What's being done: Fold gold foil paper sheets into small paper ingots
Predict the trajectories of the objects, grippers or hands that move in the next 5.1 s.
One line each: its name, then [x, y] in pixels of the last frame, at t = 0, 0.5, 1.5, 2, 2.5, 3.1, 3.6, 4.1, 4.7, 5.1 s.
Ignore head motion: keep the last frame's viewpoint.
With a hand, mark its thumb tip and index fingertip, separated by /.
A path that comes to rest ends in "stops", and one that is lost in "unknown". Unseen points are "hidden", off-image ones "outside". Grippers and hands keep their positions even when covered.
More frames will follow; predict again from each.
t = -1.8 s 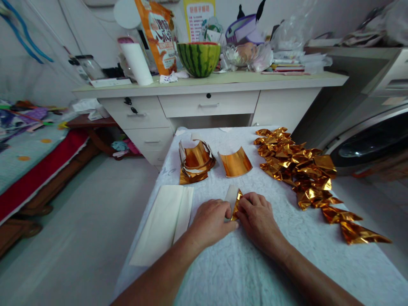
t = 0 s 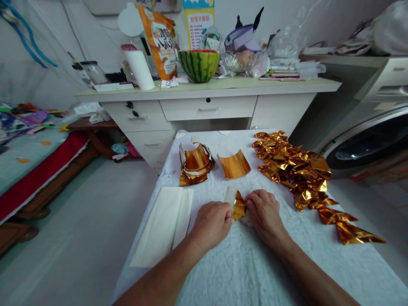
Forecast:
gold foil paper with white backing: [238, 207] [236, 206] [236, 203] [235, 202] [235, 204] [237, 206] [234, 203] [231, 200] stops
left hand: [229, 219]/[227, 222] [231, 217]/[230, 200] [234, 207]/[230, 182] [222, 191]/[222, 193] [224, 195]/[223, 195] [225, 206]/[232, 207] [224, 206]/[230, 207] [220, 206]/[232, 209] stops
right hand: [250, 199]/[246, 201] [246, 202]/[245, 202] [242, 198]/[242, 200] [247, 197]/[240, 195] [243, 199]/[244, 206] [246, 198]/[245, 200] [244, 202]/[240, 205] [227, 223]/[227, 217] [232, 220]/[228, 220] [231, 217]/[228, 219]

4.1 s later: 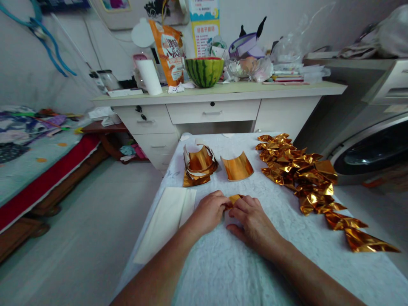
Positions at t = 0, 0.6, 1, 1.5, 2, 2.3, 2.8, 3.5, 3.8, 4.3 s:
right hand: [230, 225]/[230, 219] [234, 222]/[230, 222] [233, 219]/[230, 220] [229, 225]/[227, 220] [230, 220]/[230, 224] [232, 215]/[231, 220] [234, 212]/[234, 219] stops

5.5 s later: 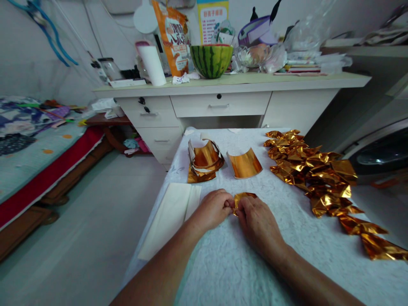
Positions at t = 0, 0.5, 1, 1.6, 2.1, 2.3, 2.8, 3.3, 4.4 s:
left hand: [229, 210]/[233, 212] [230, 209]/[232, 211] [229, 210]/[233, 210] [232, 210]/[234, 211] [231, 210]/[233, 202] [233, 210]/[234, 206] [228, 195]/[233, 195] [230, 200]/[237, 199] [237, 222]/[241, 214]
right hand: [241, 210]/[239, 213] [241, 212]/[234, 205] [251, 218]/[237, 199] [256, 197]/[252, 200] [256, 202]/[255, 204] [254, 199]/[256, 202] [252, 206]/[248, 206] [256, 211]/[244, 211] [249, 224]/[239, 213]

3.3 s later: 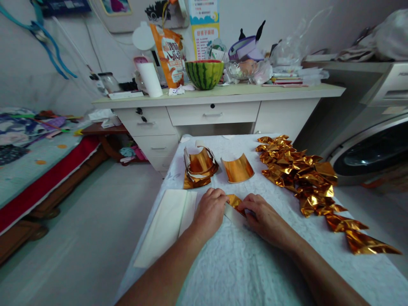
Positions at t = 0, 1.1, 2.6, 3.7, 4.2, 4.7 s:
left hand: [225, 204]/[232, 203] [232, 225]/[235, 217] [230, 215]/[234, 218] stops
right hand: [250, 214]/[238, 215] [244, 227]/[234, 217] [244, 215]/[241, 218] [246, 210]/[242, 217] [244, 216]/[242, 217] [244, 215]/[241, 217]

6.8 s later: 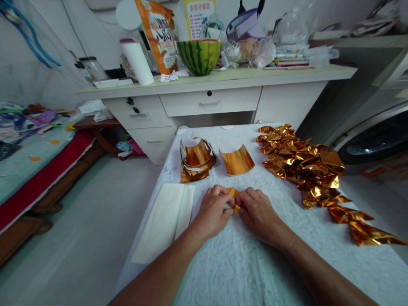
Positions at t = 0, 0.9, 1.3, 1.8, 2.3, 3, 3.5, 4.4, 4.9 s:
left hand: [229, 210]/[234, 208] [228, 214]/[234, 207] [231, 213]/[236, 212] [231, 211]/[236, 211] [210, 197]/[221, 188] [222, 198]/[226, 199] [223, 199]/[232, 196] [224, 205]/[231, 200] [226, 204]/[229, 208]

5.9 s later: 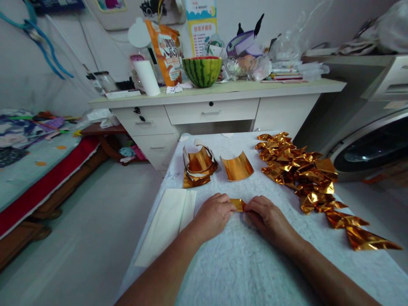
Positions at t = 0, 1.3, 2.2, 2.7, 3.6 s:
left hand: [233, 212]/[235, 216] [230, 209]/[226, 213] [229, 207]/[223, 213] [227, 207]/[221, 213] [223, 206]/[221, 207]
right hand: [248, 211]/[244, 215] [245, 212]/[244, 215] [247, 209]/[245, 204] [249, 207]/[247, 203] [237, 204]/[243, 206]

